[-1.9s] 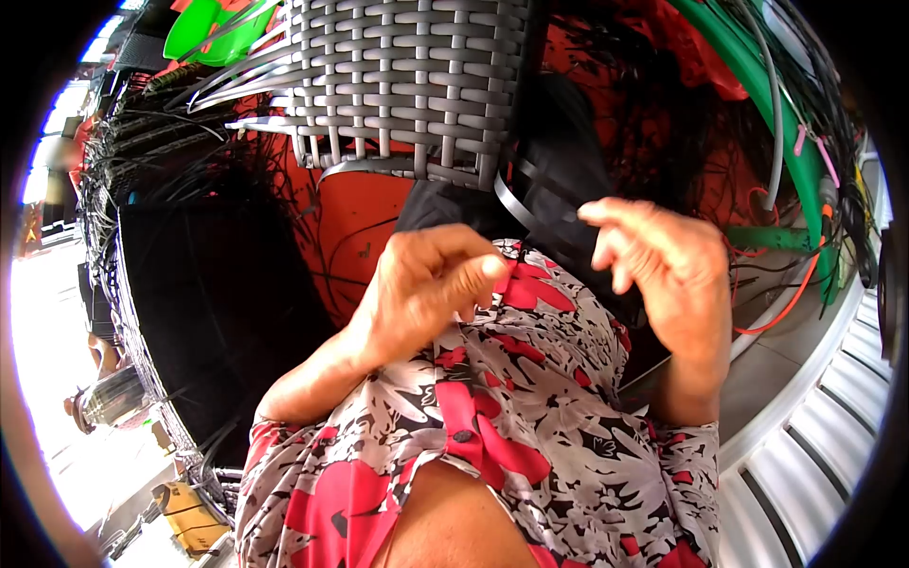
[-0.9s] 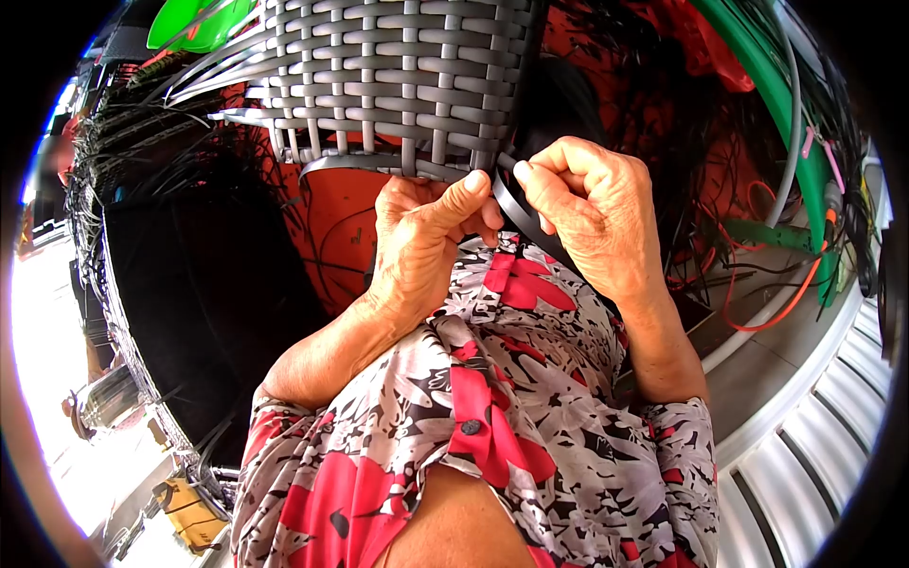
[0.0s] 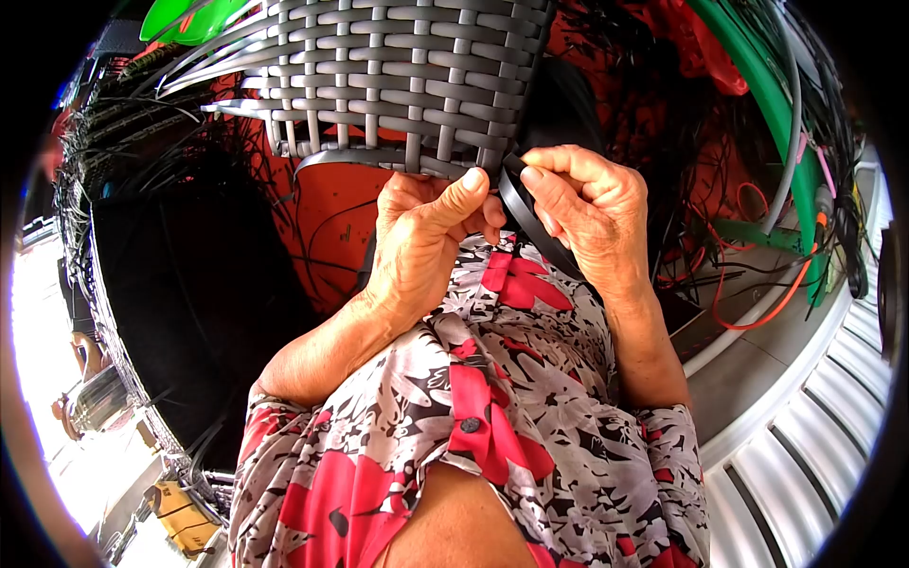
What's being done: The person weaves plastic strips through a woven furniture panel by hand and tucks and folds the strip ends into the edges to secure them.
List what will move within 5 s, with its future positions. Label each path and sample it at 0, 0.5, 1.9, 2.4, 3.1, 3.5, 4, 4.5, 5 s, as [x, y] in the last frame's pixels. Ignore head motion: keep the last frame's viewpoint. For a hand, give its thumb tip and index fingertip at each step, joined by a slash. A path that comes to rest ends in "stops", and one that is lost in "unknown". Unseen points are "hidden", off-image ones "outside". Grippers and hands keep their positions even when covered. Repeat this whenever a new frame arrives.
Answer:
dark grey woven furniture panel: [398, 74] [406, 77] [403, 88] [390, 94] [407, 91] [414, 88] [418, 83] [424, 74] [431, 64]
left hand: [477, 172]/[487, 187] [482, 162]/[497, 186] [529, 185]/[524, 220] [521, 187]/[516, 222] [485, 178]/[503, 203] [468, 158]/[504, 199] [470, 162]/[512, 194] unknown
right hand: [526, 173]/[519, 169] [530, 169]/[518, 169] [525, 173]/[529, 190] [518, 171]/[526, 185] [523, 177]/[531, 199] [525, 185]/[534, 202] [527, 183]/[528, 204] [541, 183]/[537, 202] [540, 182]/[541, 201]

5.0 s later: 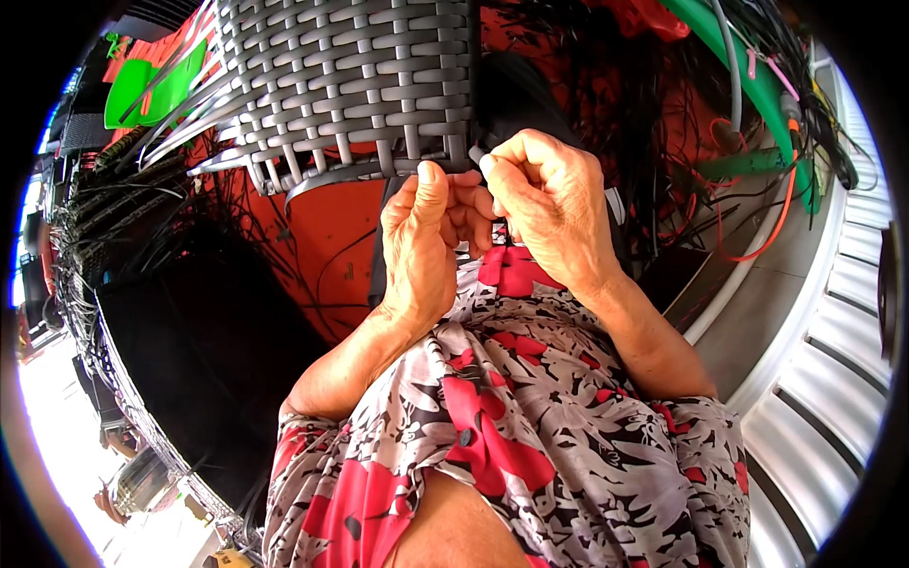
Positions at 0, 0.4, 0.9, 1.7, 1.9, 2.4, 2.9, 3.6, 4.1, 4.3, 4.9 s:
dark grey plastic weaving strip: [479, 155] [480, 157] [469, 156] [476, 157] [472, 155] [469, 159] [488, 159] [474, 157] [466, 155] [484, 156] [428, 143]
left hand: [423, 159]/[476, 180] [421, 161]/[475, 182] [416, 160]/[473, 178] [418, 160]/[474, 181] [416, 159]/[472, 181] [415, 159]/[478, 181] [415, 160]/[464, 187] [427, 167]/[427, 144] [438, 155]/[419, 159] [354, 181]/[347, 194] [369, 190]/[394, 172]
right hand: [490, 162]/[498, 179] [492, 166]/[498, 184] [473, 153]/[484, 172] [494, 160]/[501, 181] [490, 158]/[496, 178] [474, 162]/[486, 186] [510, 160]/[515, 134] [492, 164]/[526, 160] [482, 160]/[512, 152] [525, 117]/[532, 86] [460, 163]/[471, 160]

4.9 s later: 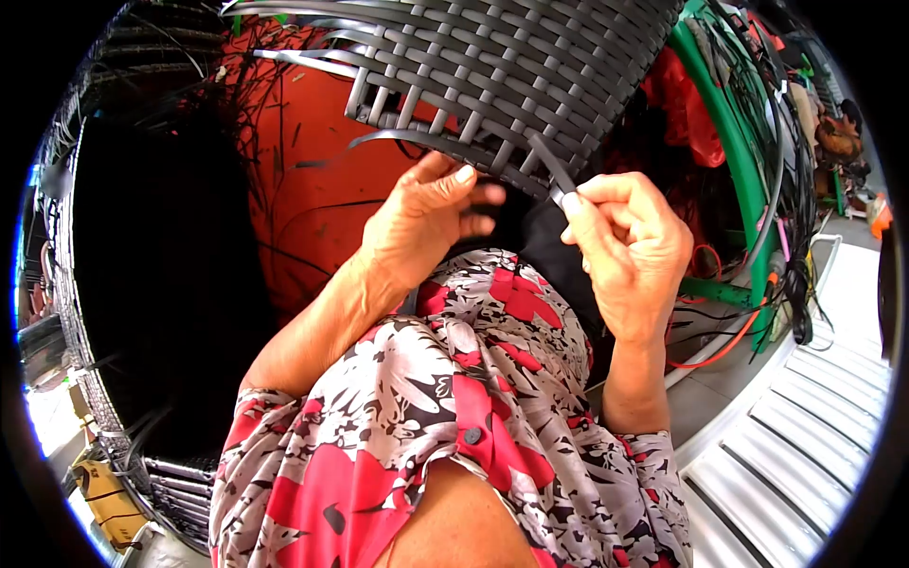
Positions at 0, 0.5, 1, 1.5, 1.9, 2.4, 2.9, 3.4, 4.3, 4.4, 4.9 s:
dark grey woven furniture panel: [511, 74] [506, 62] [496, 54] [484, 21] [471, 10] [460, 5] [474, 2] outside outside outside outside
dark grey plastic weaving strip: [554, 168] [512, 154] [506, 151] [463, 117] [420, 81] [430, 122] [417, 139] [395, 125] [403, 126] [407, 130] [377, 109]
left hand: [463, 170]/[486, 167] [466, 155]/[488, 134] [454, 154]/[451, 123] [411, 133]/[444, 107] [384, 132]/[413, 110] [389, 133]/[403, 116] [394, 140]/[410, 103] [356, 121]/[394, 96] [347, 121]/[390, 94] stops
right hand: [571, 198]/[579, 201] [546, 175]/[558, 182] [519, 167]/[530, 163] [501, 149]/[473, 134] [442, 81]/[449, 80] [451, 120]/[463, 114] [453, 147]/[454, 126] [422, 131]/[417, 111] [431, 127]/[430, 121] [439, 128]/[439, 126] [396, 115]/[412, 117]

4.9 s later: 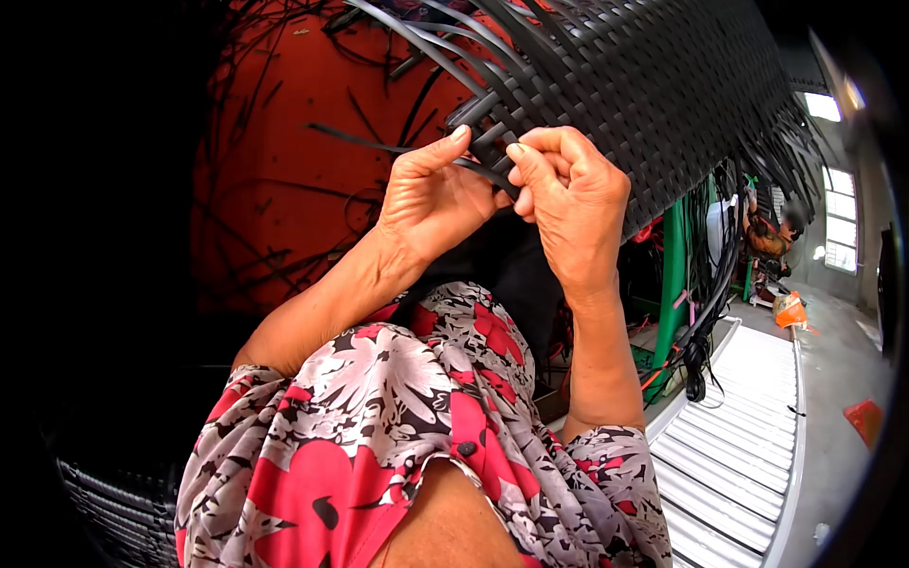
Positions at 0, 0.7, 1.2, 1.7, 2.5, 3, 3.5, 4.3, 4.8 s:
dark grey woven furniture panel: [639, 97] [639, 90] [641, 89] [646, 95] [609, 155] [582, 159] [580, 163] [577, 175] [577, 175]
dark grey plastic weaving strip: [511, 142] [507, 138] [508, 140] [483, 147] [518, 66] [449, 37] [506, 31] hidden hidden
dark grey plastic weaving strip: hidden hidden hidden hidden [603, 298] [603, 298] [602, 302] [599, 308] [564, 292]
left hand: [460, 130]/[499, 117] [481, 134]/[500, 129] [487, 145]/[511, 127] [489, 168]/[458, 157] [498, 134]/[481, 103] [502, 78]/[488, 85] [513, 65]/[496, 73] [624, 393]/[667, 378] [603, 397]/[628, 337]
right hand: [512, 152]/[522, 160] [517, 148]/[522, 145] [521, 150]/[527, 151] [493, 146]/[481, 125] [575, 5]/outside [600, 227]/[617, 208] [572, 234]/[602, 218] [653, 431]/[660, 401] [716, 380]/[698, 383]

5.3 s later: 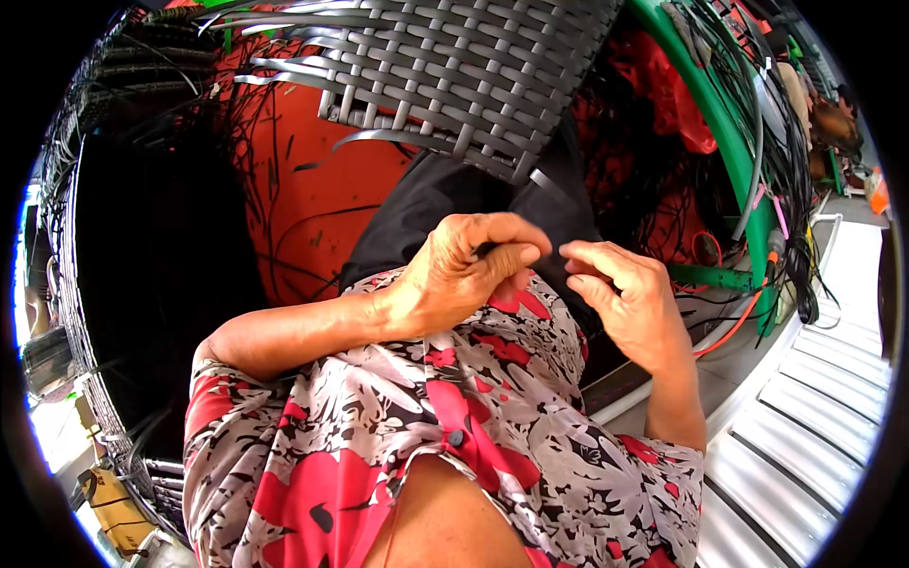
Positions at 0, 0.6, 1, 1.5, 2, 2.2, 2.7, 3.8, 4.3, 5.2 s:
dark grey woven furniture panel: [466, 71] [466, 71] [466, 80] [483, 83] [486, 83] [482, 82] [485, 77] [487, 89] [483, 85] [474, 55]
dark grey plastic weaving strip: [557, 253] [530, 226] [557, 203] [548, 187] [556, 189] [548, 190] [553, 180] [564, 198] [542, 180] [498, 145]
left hand: [534, 263]/[548, 262] [496, 249]/[519, 226] [460, 166]/[459, 165] [498, 173]/[463, 171] [488, 170]/[484, 170] [486, 163]/[479, 162] [477, 173]/[434, 196] [483, 172]/[469, 180] [485, 188]/[479, 144] [435, 157]/[409, 178]
right hand: [570, 275]/[573, 252] [550, 245]/[560, 250] [571, 221]/[559, 193] [554, 205]/[550, 186] [558, 188]/[557, 185] [559, 191]/[558, 182] [542, 189]/[546, 165] [574, 206]/[575, 191] [550, 185]/[541, 166] [485, 147]/[504, 159]

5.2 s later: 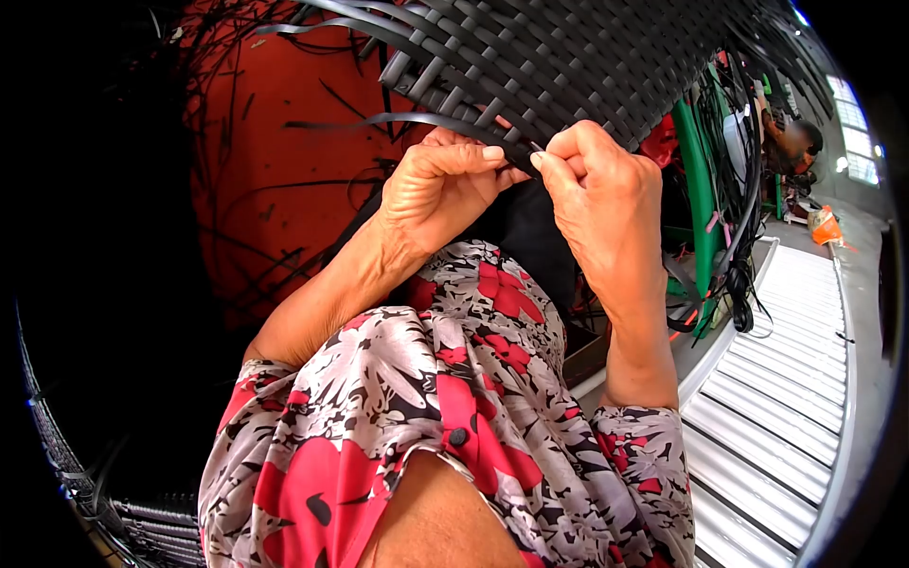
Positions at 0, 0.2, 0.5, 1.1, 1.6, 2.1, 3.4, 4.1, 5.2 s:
dark grey woven furniture panel: [568, 64] [583, 72] [580, 62] [578, 57] [566, 47] [568, 51] [554, 32] outside [553, 5]
dark grey plastic weaving strip: [537, 148] [538, 147] [537, 143] [541, 146] [544, 150] [537, 149] [486, 140] [439, 102] [479, 113]
left hand: [493, 149]/[463, 166] [498, 162]/[484, 162] [489, 154]/[484, 137] [491, 145]/[504, 103] [474, 143]/[449, 156] [488, 138]/[480, 133] [455, 169]/[451, 119] [421, 105]/[429, 96] [434, 102]/[440, 68]
right hand: [547, 153]/[566, 170] [549, 147]/[570, 166] [551, 154]/[553, 152] [552, 151]/[559, 147] [553, 157]/[556, 148] [546, 159]/[554, 151] [507, 151]/[504, 141] [463, 99]/[454, 80] [499, 120]/[503, 124]

